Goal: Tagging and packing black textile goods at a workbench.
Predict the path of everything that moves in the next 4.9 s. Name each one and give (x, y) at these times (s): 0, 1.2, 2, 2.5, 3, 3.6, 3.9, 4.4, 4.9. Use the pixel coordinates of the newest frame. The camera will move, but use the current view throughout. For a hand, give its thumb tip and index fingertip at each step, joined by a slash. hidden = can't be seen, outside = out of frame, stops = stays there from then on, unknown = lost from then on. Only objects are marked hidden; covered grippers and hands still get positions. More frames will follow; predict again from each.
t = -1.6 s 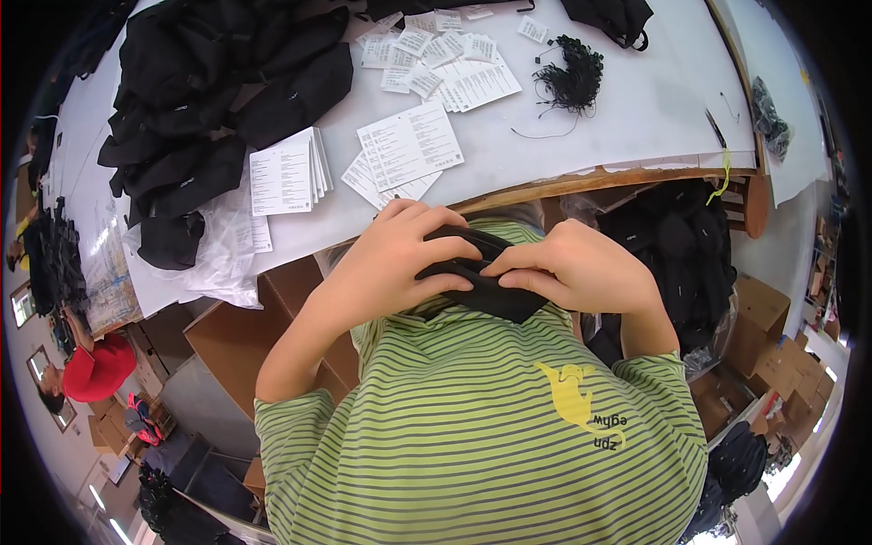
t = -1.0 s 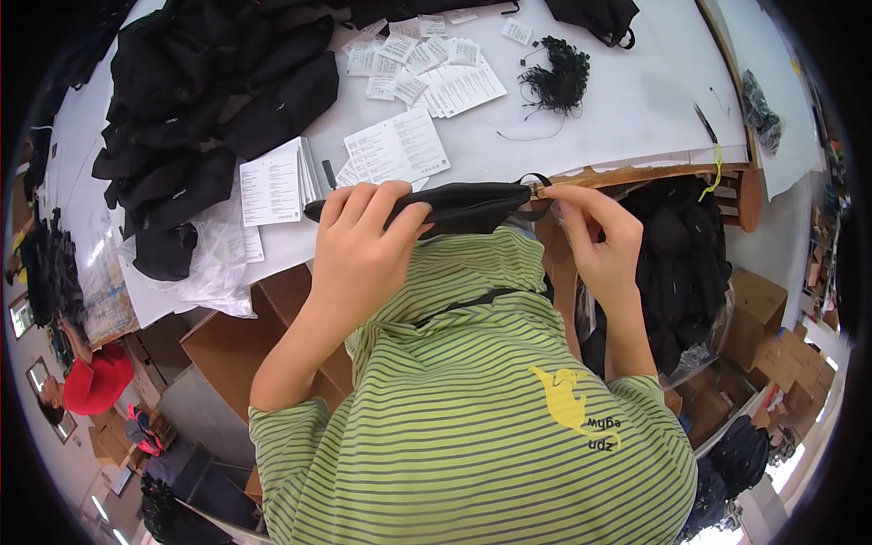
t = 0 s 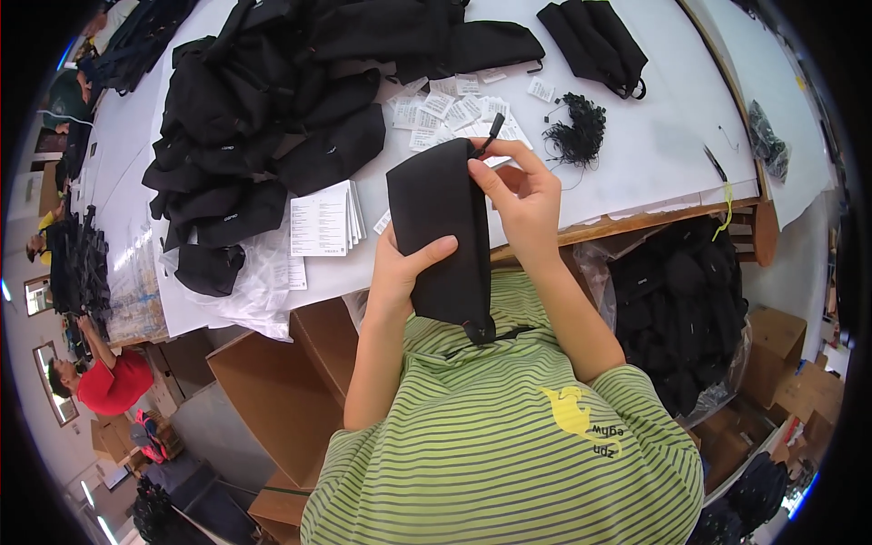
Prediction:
black zippered pouch: (443, 232) (381, 221) (362, 231) (388, 198) (401, 193) (570, 64) (661, 24) (638, 44) (638, 44)
thin black tag string: (552, 189) (552, 189) (552, 189) (552, 189) (552, 189) (552, 189) (552, 189) (552, 189) (529, 194)
left hand: (457, 240)/(438, 211) (369, 195)/(395, 190) (360, 198)/(385, 193) (351, 201)/(365, 180) (363, 208)/(349, 185) (403, 219)/(383, 192) (427, 232)/(390, 194) (419, 204)/(385, 184) (408, 199)/(399, 191)
right hand: (473, 167)/(472, 160) (448, 293)/(449, 284) (436, 298)/(438, 285) (461, 264)/(473, 199) (499, 196)/(498, 169) (620, 92)/(617, 83) (681, 54)/(679, 56) (594, 88)/(601, 82) (534, 206)/(541, 197)

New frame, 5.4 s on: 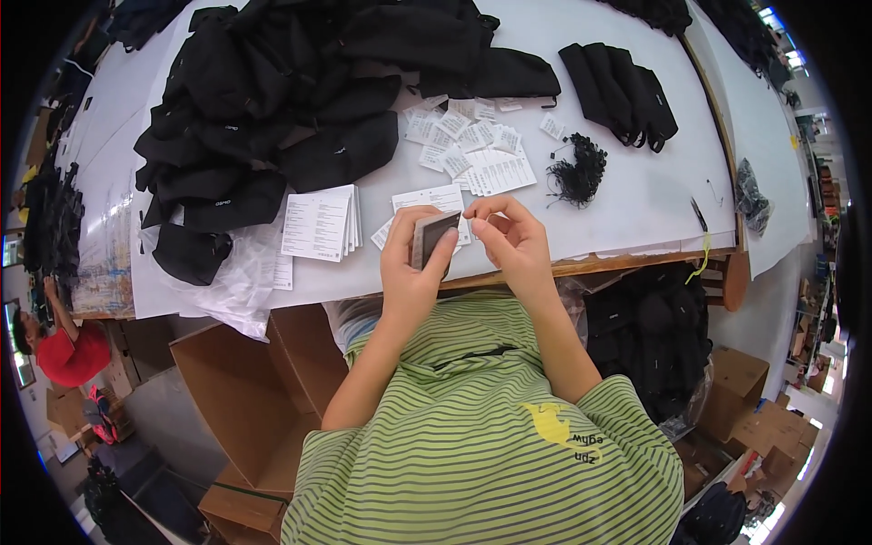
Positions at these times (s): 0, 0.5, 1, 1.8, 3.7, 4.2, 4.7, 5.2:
black zippered pouch: hidden hidden hidden hidden (400, 237) (422, 230) stops
black and white hang tag: (435, 240) (436, 247) (436, 247) (451, 239) (443, 270) (479, 271) (473, 291) (477, 298)
thin black tag string: (466, 217) (466, 225) (468, 227) (472, 243) (422, 307) (470, 280) (503, 265) (494, 271)
left hand: (455, 236)/(442, 222) (450, 240)/(439, 235) (447, 247)/(447, 236) (374, 119)/(364, 101) (406, 314)/(401, 307) (429, 274)/(430, 269) (478, 270)/(475, 262) (477, 278)/(472, 272)
right hand: (472, 221)/(476, 220) (469, 233)/(475, 230) (470, 234)/(472, 225) (471, 248)/(472, 251) (429, 311)/(427, 298) (499, 264)/(504, 250) (532, 258)/(527, 248) (504, 265)/(504, 243)

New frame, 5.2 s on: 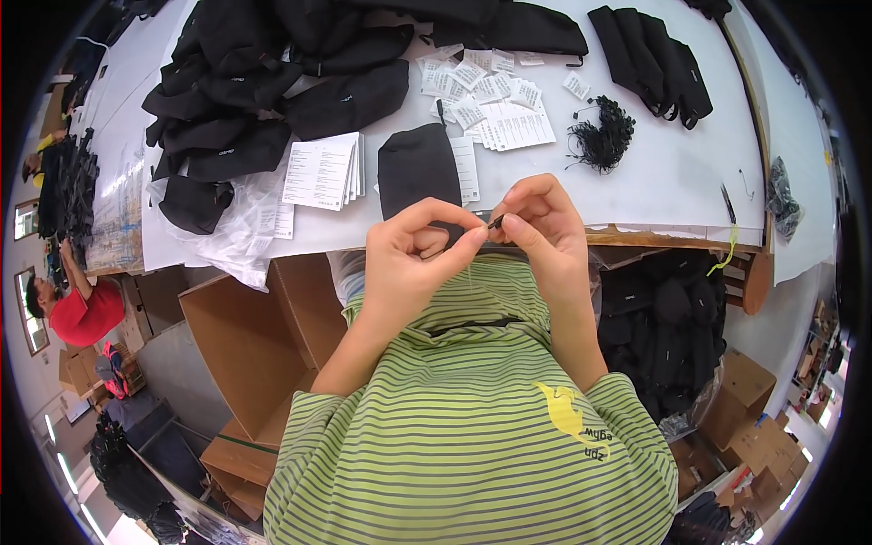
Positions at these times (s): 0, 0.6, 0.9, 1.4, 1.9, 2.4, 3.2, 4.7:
black zippered pouch: (418, 172) (418, 170) (418, 172) (432, 192) (456, 139) (435, 153) (478, 220) (465, 234)
black and white hang tag: (477, 256) (472, 262) (473, 263) (480, 224) (576, 173) (533, 158) (642, 151) hidden
thin black tag string: (492, 225) (482, 216) (484, 216) (494, 204) (559, 161) (575, 177) (595, 198) hidden
right hand: (507, 221)/(509, 198) (494, 216)/(503, 198) (492, 221)/(502, 198) (505, 204)/(515, 185) (590, 196)/(595, 177) (540, 183)/(537, 143) (648, 162)/(630, 168) (497, 242)/(505, 232)

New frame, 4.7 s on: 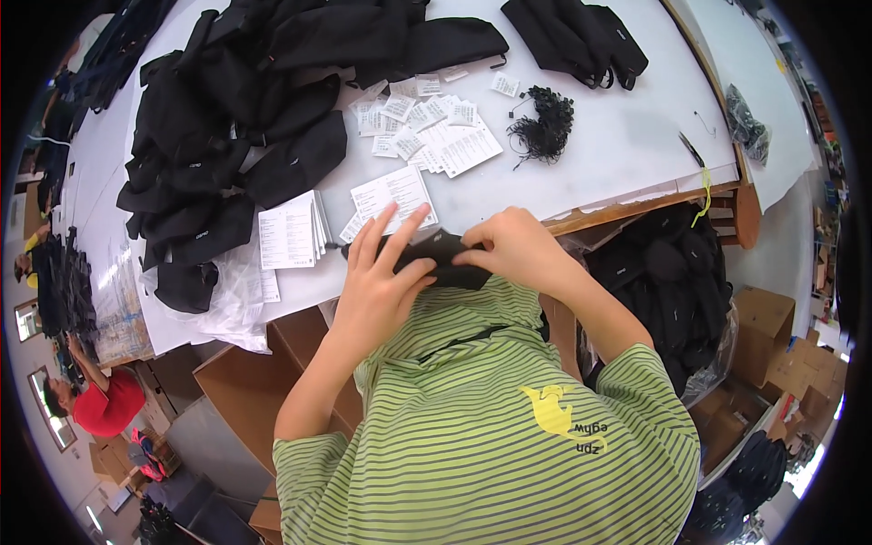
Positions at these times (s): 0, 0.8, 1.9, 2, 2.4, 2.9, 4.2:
black zippered pouch: (429, 262) (421, 273) (367, 183) (365, 187) (362, 186) (416, 207) (355, 188)
left hand: (427, 279)/(424, 265) (415, 155)/(398, 141) (393, 190)/(391, 173) (383, 190)/(388, 175) (368, 187)/(374, 174) (437, 223)/(429, 193) (344, 187)/(360, 172)
right hand: (461, 260)/(468, 248) (471, 273)/(466, 257) (442, 232)/(434, 199) (445, 243)/(432, 209) (459, 214)/(449, 193) (458, 135)/(455, 117) (450, 231)/(433, 200)

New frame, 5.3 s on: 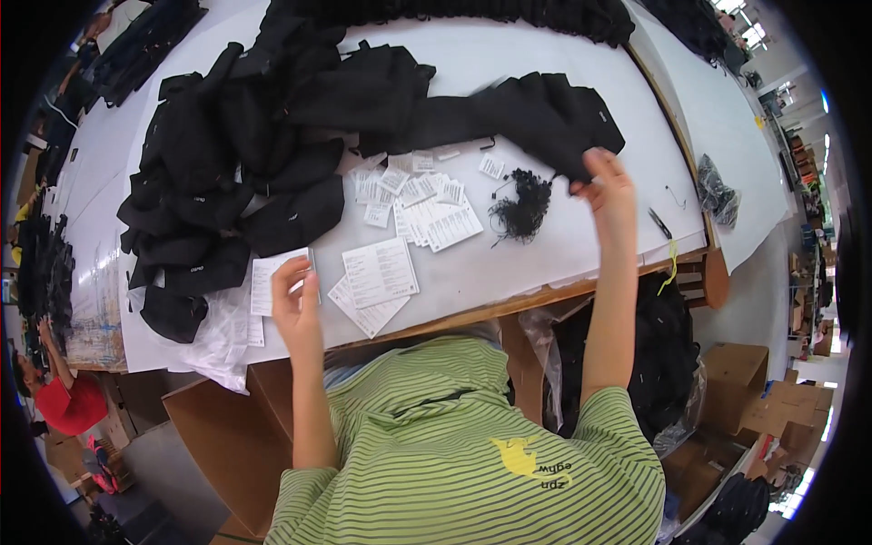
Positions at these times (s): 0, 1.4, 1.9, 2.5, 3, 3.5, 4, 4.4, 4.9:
black zippered pouch: (538, 125) (605, 116) stops
black zippered pouch: (347, 98) (347, 98) (347, 98) (347, 98) (347, 98) (347, 98) (360, 124) (384, 223) (374, 238)
black and white hang tag: (275, 281) (279, 284) (349, 289) (368, 307) (382, 340) (386, 294) (417, 284) (403, 300) (408, 291)
thin black tag string: hidden (494, 148) (409, 281) (389, 282) (388, 303) (408, 302) (435, 286) (407, 278) (401, 285)
left hand: (311, 277)/(304, 264) (273, 286)/(254, 283) (376, 294)/(353, 257) (382, 303)/(377, 289) (381, 304)/(383, 303) (321, 149)/(306, 132) (331, 173)/(315, 172) (395, 287)/(403, 272) (356, 290)/(355, 288)
right hand: (589, 157)/(585, 152) (504, 153)/(511, 151) (416, 271)/(400, 224) (400, 287)/(397, 265) (395, 305)/(396, 299) (412, 301)/(414, 302) (438, 282)/(438, 284) (413, 287)/(413, 278) (440, 284)/(442, 273)

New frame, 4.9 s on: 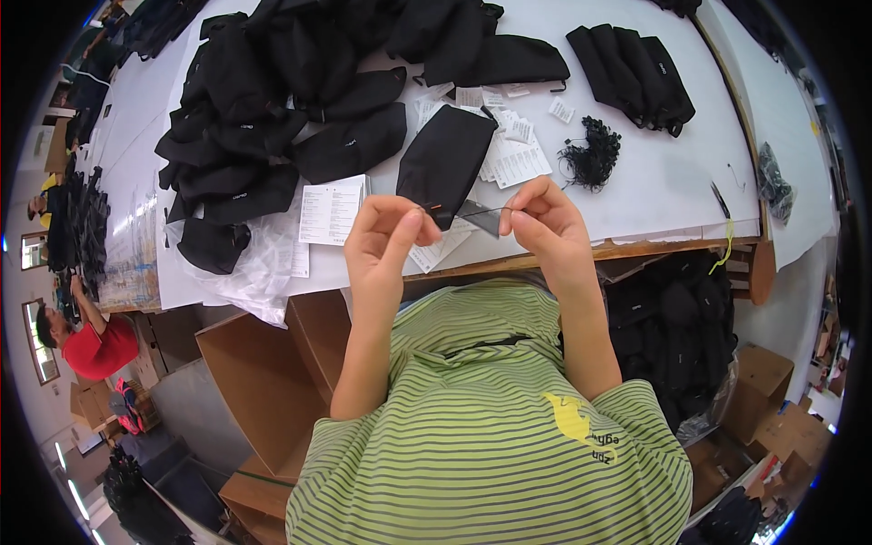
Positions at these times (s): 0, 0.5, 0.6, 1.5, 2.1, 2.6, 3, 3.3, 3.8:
black zippered pouch: (444, 161) (446, 169) (446, 169) (467, 170) (462, 166) (465, 172) (473, 163) (475, 146) (462, 260)
black and white hang tag: (480, 219) (479, 229) (478, 224) (530, 240) (536, 208) (539, 202) (534, 199) (548, 204) (611, 200)
thin black tag string: (470, 213) (475, 227) (475, 230) (519, 227) (572, 203) (569, 203) (545, 213) (548, 208) (553, 200)
left hand: (421, 215)/(420, 213) (464, 242)/(462, 235) (464, 242)/(461, 238) (468, 197)/(496, 191) (434, 174)/(448, 164) (433, 179)/(441, 167) (443, 172)/(446, 161) (444, 156)/(445, 145) (433, 264)/(424, 246)
right hand: (512, 217)/(515, 206) (488, 223)/(488, 227) (487, 224)/(488, 229) (536, 215)/(537, 222) (610, 194)/(603, 201) (595, 201)/(588, 202) (531, 232)/(550, 187) (524, 212)/(546, 181) (601, 205)/(602, 197)

